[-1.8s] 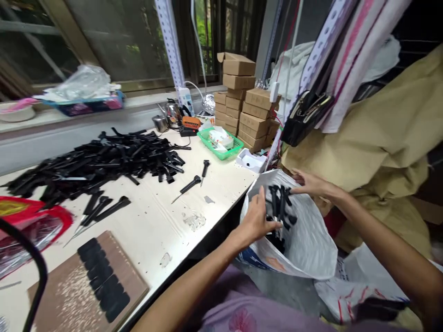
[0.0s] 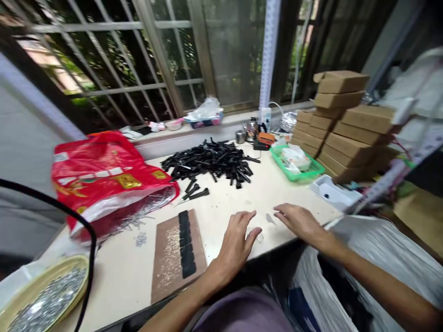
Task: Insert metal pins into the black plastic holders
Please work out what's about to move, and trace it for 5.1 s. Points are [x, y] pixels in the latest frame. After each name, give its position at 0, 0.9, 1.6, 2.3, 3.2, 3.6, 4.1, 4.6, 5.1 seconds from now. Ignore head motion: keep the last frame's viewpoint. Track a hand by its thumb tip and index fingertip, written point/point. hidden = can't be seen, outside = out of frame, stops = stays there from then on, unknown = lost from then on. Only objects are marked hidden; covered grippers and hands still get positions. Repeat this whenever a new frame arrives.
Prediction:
black plastic holder with pin: [198, 195] [197, 201] [185, 213] hidden [187, 222] [194, 221] [201, 215] [202, 217] [204, 213]
left hand: [261, 229]/[261, 212] [132, 241]/[136, 237] [139, 236]/[144, 238] [138, 230]/[141, 234] [147, 224]/[150, 225] [156, 223]/[159, 222] [162, 225]/[165, 226] stops
right hand: [278, 213]/[275, 211] [193, 203]/[192, 204] [181, 213]/[176, 214] [163, 222]/[157, 221] [163, 225]/[160, 225] [169, 225]/[167, 225] [173, 224]/[175, 226] stops

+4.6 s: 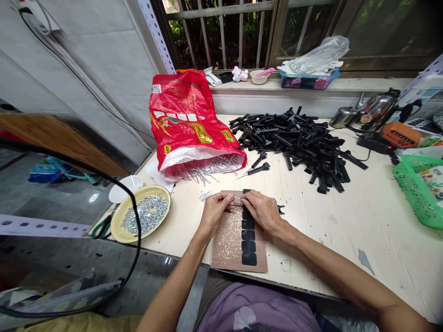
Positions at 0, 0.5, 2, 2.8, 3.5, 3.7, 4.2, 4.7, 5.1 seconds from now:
black plastic holder with pin: [278, 207] [281, 204] [291, 198] [287, 202] [289, 203] [308, 203] [326, 208] stops
black plastic holder with pin: [258, 170] [258, 170] [258, 170] [258, 170] [258, 170] [258, 170] [261, 168] [277, 177] [271, 198]
right hand: [243, 200]/[244, 202] [247, 200]/[246, 201] [259, 202]/[258, 204] [259, 211]/[258, 214] [259, 207]/[257, 209] [274, 209]/[278, 212] [246, 176]/[245, 175] [257, 177]/[249, 174] [241, 194]/[232, 188]

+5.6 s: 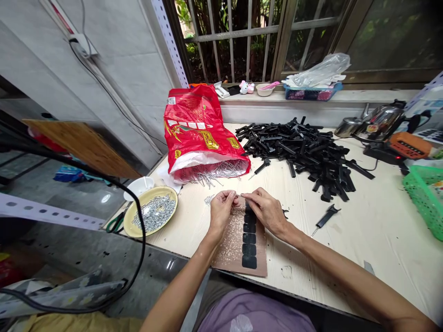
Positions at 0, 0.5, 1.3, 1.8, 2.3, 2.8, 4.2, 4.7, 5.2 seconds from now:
black plastic holder with pin: [281, 210] [287, 211] [292, 220] [290, 222] [289, 222] [291, 218] [288, 225] [289, 220] [295, 208]
left hand: [236, 193]/[236, 195] [234, 196]/[235, 196] [241, 199]/[241, 201] [246, 198]/[245, 200] [246, 201]/[245, 202] [247, 206]/[246, 207] [247, 210]/[243, 212] [248, 210]/[245, 213] [237, 198]/[242, 204]
right hand: [248, 201]/[241, 195] [260, 197]/[255, 194] [259, 206]/[252, 200] [256, 207]/[247, 200] [255, 207]/[250, 204] [256, 211]/[253, 211] [254, 215]/[252, 216] [255, 215]/[253, 215] [262, 207]/[262, 209]

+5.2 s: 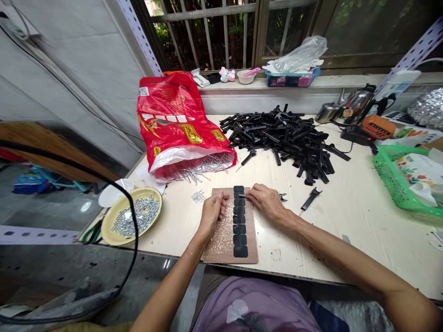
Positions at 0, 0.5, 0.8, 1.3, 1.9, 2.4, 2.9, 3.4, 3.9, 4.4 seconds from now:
black plastic holder with pin: [279, 196] [277, 208] [275, 201] [278, 195] [316, 219] stops
black plastic holder with pin: [248, 158] [248, 158] [248, 158] [248, 158] [248, 158] [261, 166] [259, 187] [252, 201] [260, 204] [264, 204]
left hand: [224, 192]/[229, 198] [221, 194]/[227, 199] [221, 193]/[227, 200] [222, 193]/[228, 199] [219, 195]/[224, 196] [185, 200]/[189, 196] [190, 199]/[193, 198] [209, 192]/[209, 193] [216, 197]/[214, 197] [220, 198]/[219, 196]
right hand: [249, 198]/[250, 200] [249, 212]/[248, 217] [248, 209]/[247, 216] [250, 211]/[249, 217] [255, 171]/[253, 171] [245, 169]/[242, 169] [236, 185]/[229, 182] [223, 197]/[212, 192] [228, 200]/[225, 198] [232, 201]/[231, 200]

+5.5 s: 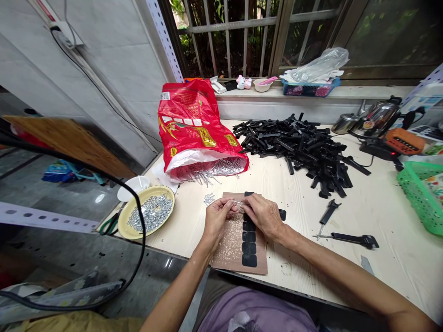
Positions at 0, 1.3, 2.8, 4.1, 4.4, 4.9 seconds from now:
black plastic holder with pin: [280, 214] [288, 208] [326, 192] [382, 239] stops
bunch of black plastic holders: hidden hidden hidden [302, 187] [290, 194] [231, 182]
left hand: [234, 202]/[234, 200] [235, 202]/[231, 194] [235, 199]/[226, 190] [235, 199]/[225, 190] [279, 208]/[275, 194] [242, 184]/[243, 184]
right hand: [245, 205]/[245, 205] [259, 213]/[258, 216] [313, 204]/[321, 208] [303, 174]/[305, 174] [289, 190]/[283, 189] [252, 182]/[249, 180]

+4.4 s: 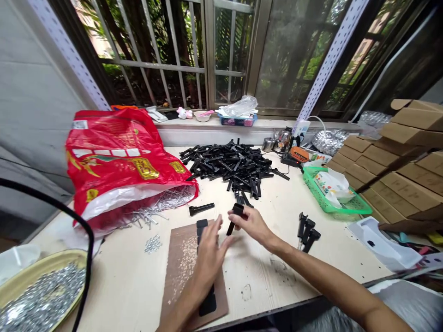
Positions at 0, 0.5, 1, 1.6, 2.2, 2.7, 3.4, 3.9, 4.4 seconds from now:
bunch of black plastic holders: [235, 217] [176, 221] [200, 219] [206, 217] [208, 222] [212, 225] [192, 219] [156, 236] [111, 268]
left hand: [227, 235]/[223, 221] [187, 221]/[192, 218] [216, 218]/[216, 211] [224, 216]/[221, 210] [222, 216]/[221, 217] [221, 223]/[221, 225] [208, 220]/[208, 224] [173, 238]/[177, 232] [138, 262]/[141, 260]
right hand: [232, 214]/[230, 213] [203, 212]/[200, 210] [226, 212]/[220, 207] [224, 203]/[224, 194] [240, 206]/[237, 203] [223, 243]/[216, 243] [231, 198]/[231, 190] [176, 247]/[173, 246] [163, 221]/[166, 223]

